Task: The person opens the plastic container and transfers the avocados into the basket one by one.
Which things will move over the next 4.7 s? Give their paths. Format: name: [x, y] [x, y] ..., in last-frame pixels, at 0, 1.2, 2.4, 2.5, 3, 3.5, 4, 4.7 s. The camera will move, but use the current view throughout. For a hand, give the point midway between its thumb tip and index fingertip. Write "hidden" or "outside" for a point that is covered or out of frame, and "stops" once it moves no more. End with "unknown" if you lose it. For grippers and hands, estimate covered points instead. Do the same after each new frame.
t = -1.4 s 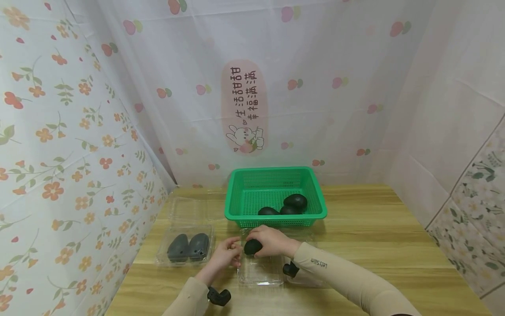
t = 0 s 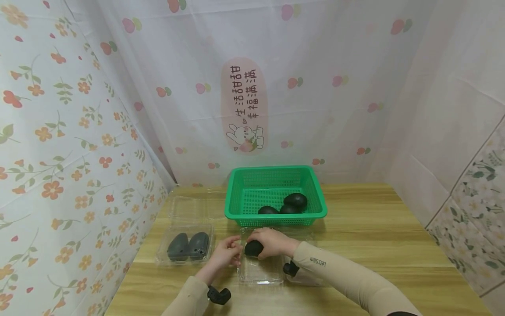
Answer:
dark avocado: [254, 248] [252, 246] [254, 240] [254, 240] [254, 238] [255, 236] [258, 233] [260, 229]
right hand: [255, 252] [254, 250] [255, 243] [254, 243] [254, 241] [255, 239] [258, 237] [260, 232]

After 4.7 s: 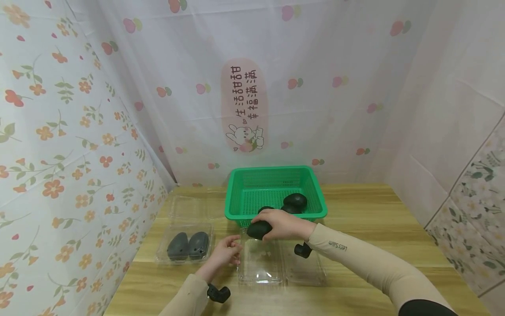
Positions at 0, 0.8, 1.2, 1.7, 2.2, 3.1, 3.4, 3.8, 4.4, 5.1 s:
dark avocado: [260, 229] [261, 220] [264, 211] [269, 204] [270, 199] [273, 192] [273, 191] [272, 192] stops
right hand: [259, 232] [261, 221] [263, 214] [269, 206] [270, 201] [273, 193] stops

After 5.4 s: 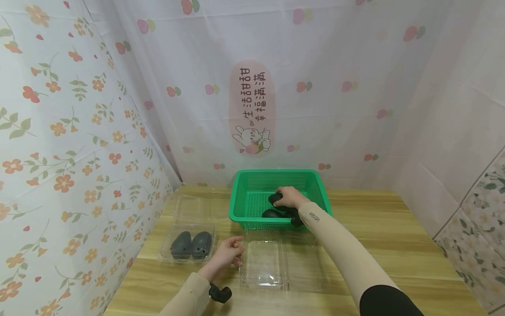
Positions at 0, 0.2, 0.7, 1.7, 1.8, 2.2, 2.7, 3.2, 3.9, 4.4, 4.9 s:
left hand: [246, 244] [247, 245] [247, 244] [247, 245] [247, 245] [246, 245] [246, 245] [247, 245] [246, 244] [228, 243] [194, 227]
right hand: [277, 199] [277, 200] [280, 201] [283, 201] [285, 199] [290, 199] [304, 233] [285, 247] [285, 252] stops

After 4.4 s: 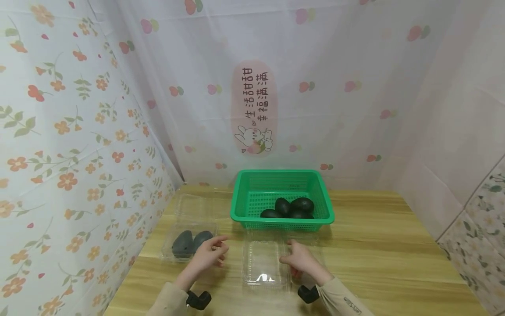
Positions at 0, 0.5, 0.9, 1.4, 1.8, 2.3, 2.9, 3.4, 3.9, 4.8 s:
open clear plastic clamshell container: [285, 266] [287, 266] [290, 265] [293, 265] [296, 266] [304, 267] [313, 268] [321, 269] [330, 270] [354, 270]
left hand: [229, 243] [195, 226] [182, 226] [180, 234] [181, 236] unknown
right hand: [287, 253] [290, 253] [292, 253] [295, 253] [298, 254] [305, 254] [314, 255] [321, 257] [329, 259] [358, 260]

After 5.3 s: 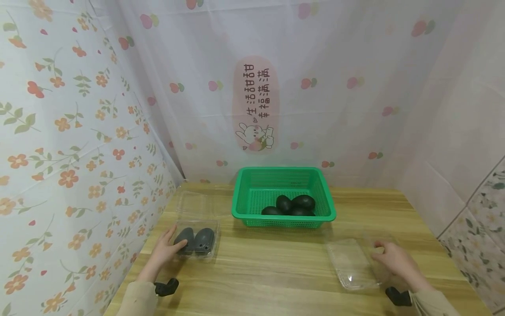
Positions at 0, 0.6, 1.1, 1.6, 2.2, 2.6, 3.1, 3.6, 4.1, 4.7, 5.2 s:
open clear plastic clamshell container: [372, 262] [378, 249] [378, 238] [378, 230] [375, 224] [375, 223] [377, 226] stops
closed clear container with two avocados: [193, 241] [193, 241] [193, 241] [193, 241] [193, 241] [193, 241] [194, 241] [194, 241] [199, 244] [207, 246] [212, 247]
right hand: [377, 251] [384, 240] [384, 228] [383, 223] [382, 216] [381, 215] [378, 212] [352, 218] [295, 240] [247, 252] [229, 250]

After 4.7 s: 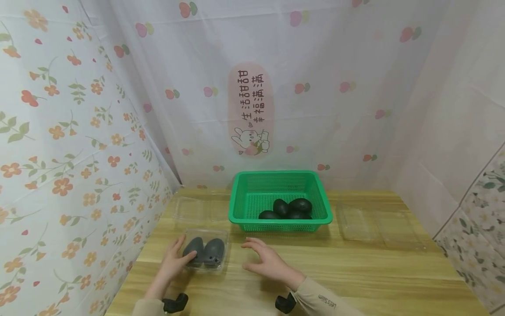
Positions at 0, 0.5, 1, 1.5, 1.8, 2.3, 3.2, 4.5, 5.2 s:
closed clear container with two avocados: [204, 251] [209, 252] [212, 253] [214, 253] [218, 254] [227, 255] [243, 256] [271, 257] [278, 257]
left hand: [191, 245] [197, 246] [200, 247] [201, 247] [204, 247] [211, 246] [225, 249] [252, 252] [258, 253]
right hand: [244, 256] [226, 255] [226, 258] [229, 258] [234, 258] [244, 259] [263, 260] [294, 258] [301, 259]

